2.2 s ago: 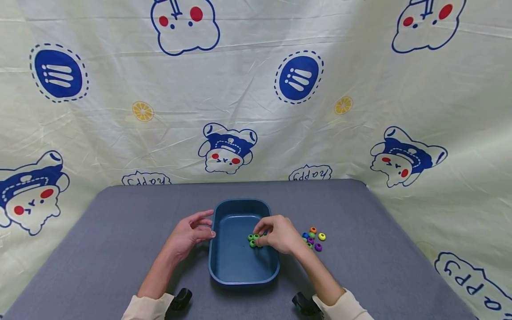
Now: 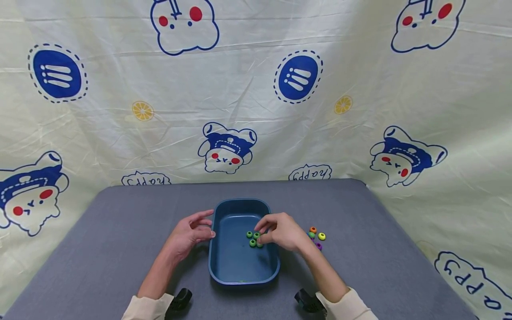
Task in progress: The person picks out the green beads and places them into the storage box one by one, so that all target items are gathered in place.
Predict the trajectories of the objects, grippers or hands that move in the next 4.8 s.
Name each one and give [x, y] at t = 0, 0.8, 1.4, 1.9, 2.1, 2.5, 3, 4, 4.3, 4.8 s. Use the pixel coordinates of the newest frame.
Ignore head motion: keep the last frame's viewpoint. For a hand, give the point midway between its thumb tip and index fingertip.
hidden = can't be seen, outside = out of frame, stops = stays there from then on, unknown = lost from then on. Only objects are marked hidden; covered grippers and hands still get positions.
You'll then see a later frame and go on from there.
right hand: [267, 234] [286, 220] [302, 219] [314, 222] [319, 225] [321, 231] [320, 234] [319, 235] [318, 235] [317, 230]

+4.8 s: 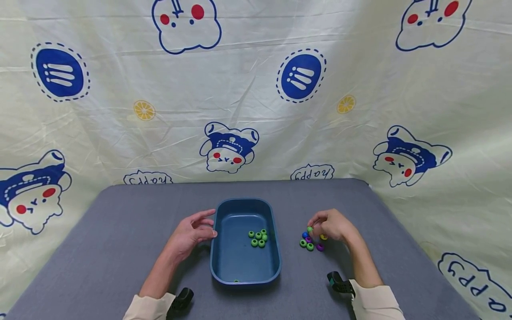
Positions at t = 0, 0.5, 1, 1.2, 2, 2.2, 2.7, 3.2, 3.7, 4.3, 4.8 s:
green bead: [310, 229] [299, 220] [288, 218] [282, 219] [264, 221] [259, 222] [256, 224] [256, 225] [253, 226] stops
right hand: [319, 230] [307, 221] [296, 219] [290, 220] [272, 222] [268, 223] [265, 224] [263, 225] stops

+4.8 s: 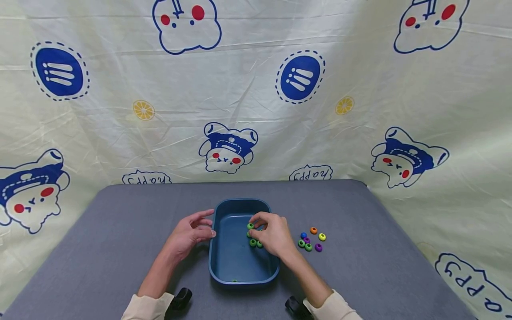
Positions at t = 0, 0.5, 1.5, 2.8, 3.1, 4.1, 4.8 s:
green bead: [250, 227] [248, 228] [248, 229] [246, 243] stops
right hand: [258, 226] [256, 228] [256, 229] [262, 222] [271, 219] [296, 218] [303, 235]

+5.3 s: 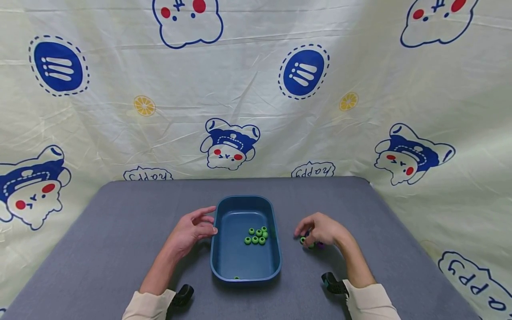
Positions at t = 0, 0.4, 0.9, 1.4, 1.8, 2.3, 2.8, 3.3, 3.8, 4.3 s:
green bead: [302, 240] [303, 240] [301, 239] [297, 231] [295, 227] [289, 218] [283, 213] [271, 217] [261, 225] [257, 232]
right hand: [308, 239] [310, 241] [309, 240] [304, 232] [302, 227] [295, 219] [290, 213] [278, 216] [269, 225] [263, 233]

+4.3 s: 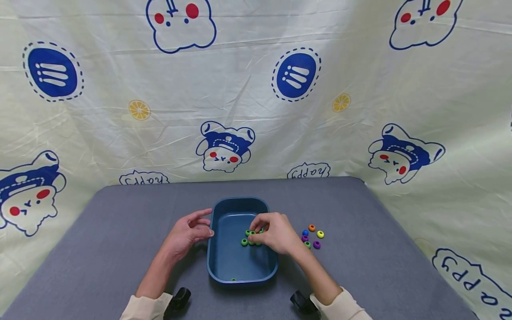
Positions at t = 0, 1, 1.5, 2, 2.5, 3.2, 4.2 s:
green bead: [253, 233] [251, 239] [252, 242] [253, 242] [253, 243] [253, 253] [253, 253]
right hand: [259, 234] [258, 240] [259, 242] [260, 243] [260, 243] [260, 242] [303, 233]

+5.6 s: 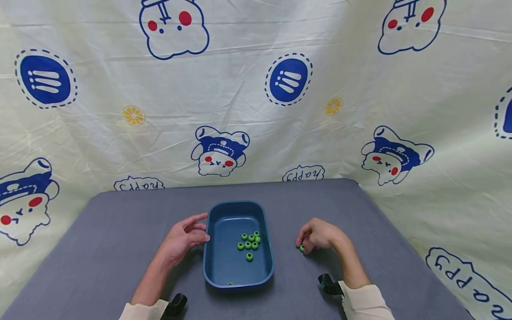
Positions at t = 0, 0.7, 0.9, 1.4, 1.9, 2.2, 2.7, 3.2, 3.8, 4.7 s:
green bead: [302, 248] [294, 241] [290, 238] [282, 229] [268, 226] [261, 225] [250, 230] [244, 237] [243, 239] [242, 242]
right hand: [311, 248] [303, 240] [300, 237] [289, 229] [277, 225] [269, 224] [258, 229] [252, 236] [251, 240] [251, 241]

